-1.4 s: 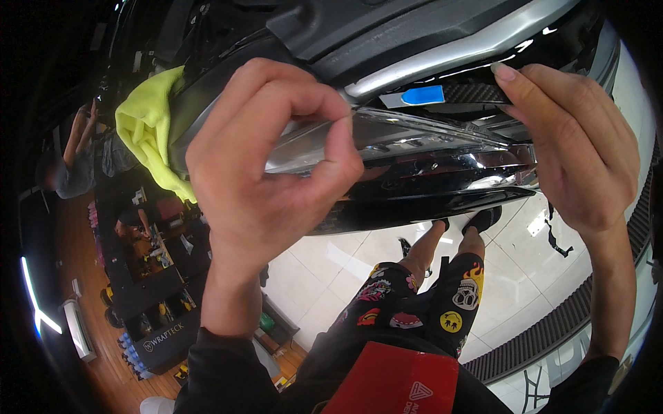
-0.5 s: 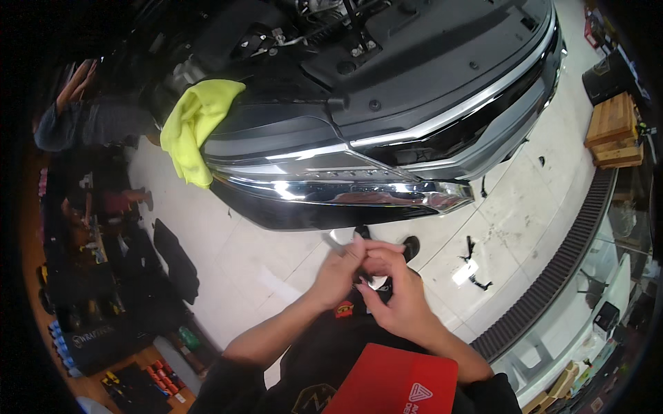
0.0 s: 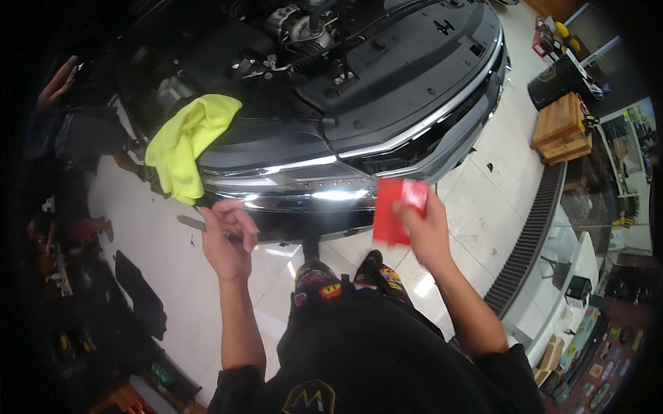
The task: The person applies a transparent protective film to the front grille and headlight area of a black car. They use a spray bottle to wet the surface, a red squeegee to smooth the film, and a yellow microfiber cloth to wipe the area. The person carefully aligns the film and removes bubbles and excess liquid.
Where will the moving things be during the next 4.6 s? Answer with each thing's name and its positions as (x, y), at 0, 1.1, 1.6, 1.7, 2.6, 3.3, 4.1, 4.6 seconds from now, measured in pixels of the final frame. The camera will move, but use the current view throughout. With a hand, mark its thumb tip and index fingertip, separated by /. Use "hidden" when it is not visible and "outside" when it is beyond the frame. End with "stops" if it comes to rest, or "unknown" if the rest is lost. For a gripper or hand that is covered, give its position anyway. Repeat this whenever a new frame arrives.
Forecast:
red squeegee card: (399, 211) (378, 196) (366, 191) (375, 190) (372, 174) (375, 175) (394, 182) (390, 178)
slim black tool with blue tip: (205, 228) (204, 154) stops
left hand: (200, 210)/(241, 203) (207, 141)/(249, 148) (208, 141)/(250, 151) (207, 141)/(250, 150) (208, 140)/(247, 143) (214, 144)/(251, 147) (216, 146)/(252, 149) (209, 145)/(250, 147)
right hand: (398, 214)/(398, 202) (381, 190)/(387, 185) (370, 202)/(367, 182) (382, 206)/(368, 182) (370, 192)/(359, 166) (382, 193)/(367, 169) (399, 198)/(384, 170) (400, 195)/(386, 168)

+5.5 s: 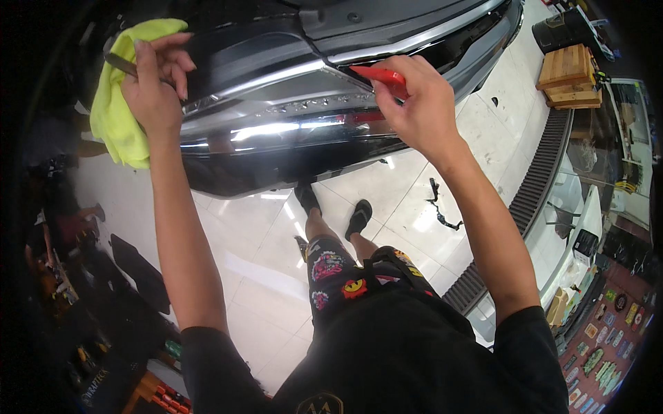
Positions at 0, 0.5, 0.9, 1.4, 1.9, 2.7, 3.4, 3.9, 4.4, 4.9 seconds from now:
red squeegee card: (382, 80) (413, 82) (362, 79) (357, 88) (361, 86) (355, 88) (359, 84) (366, 86) (364, 85) (386, 88)
slim black tool with blue tip: (131, 68) (131, 62) (137, 64) (144, 66) (146, 62) (142, 63) (142, 62) (144, 62) (142, 60) (135, 68)
left hand: (139, 44)/(185, 35) (138, 41)/(183, 31) (146, 40)/(188, 36) stops
right hand: (380, 83)/(378, 74) (399, 86)/(400, 73) (367, 85)/(363, 73) (367, 98)/(360, 81) (350, 115)/(356, 76) (369, 109)/(359, 74) (375, 105)/(353, 70) (389, 103)/(365, 74) (371, 105)/(356, 72) (374, 115)/(380, 77)

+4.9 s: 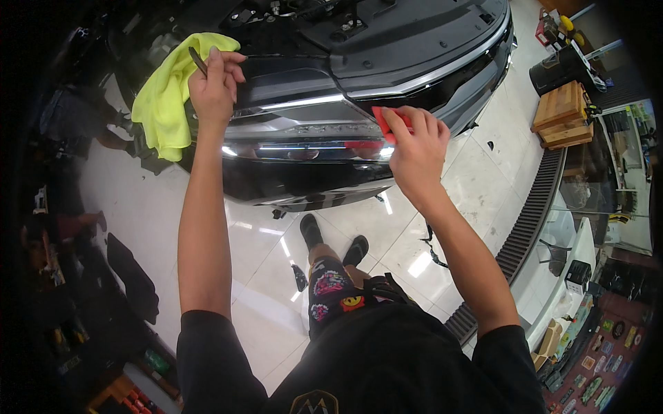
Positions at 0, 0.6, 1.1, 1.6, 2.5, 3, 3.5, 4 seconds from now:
red squeegee card: (388, 121) (378, 114) (361, 223) (399, 183) (374, 143) (368, 127) (356, 122) (408, 281)
slim black tool with blue tip: (197, 68) (189, 73) (187, 69) (189, 65) (195, 57) (205, 59) (215, 67) (207, 77)
right hand: (378, 144)/(384, 112) (382, 125)/(386, 118) (355, 232)/(356, 214) (395, 183)/(397, 171) (378, 161)/(379, 136) (371, 142)/(373, 118) (362, 142)/(363, 112) (393, 289)/(399, 259)

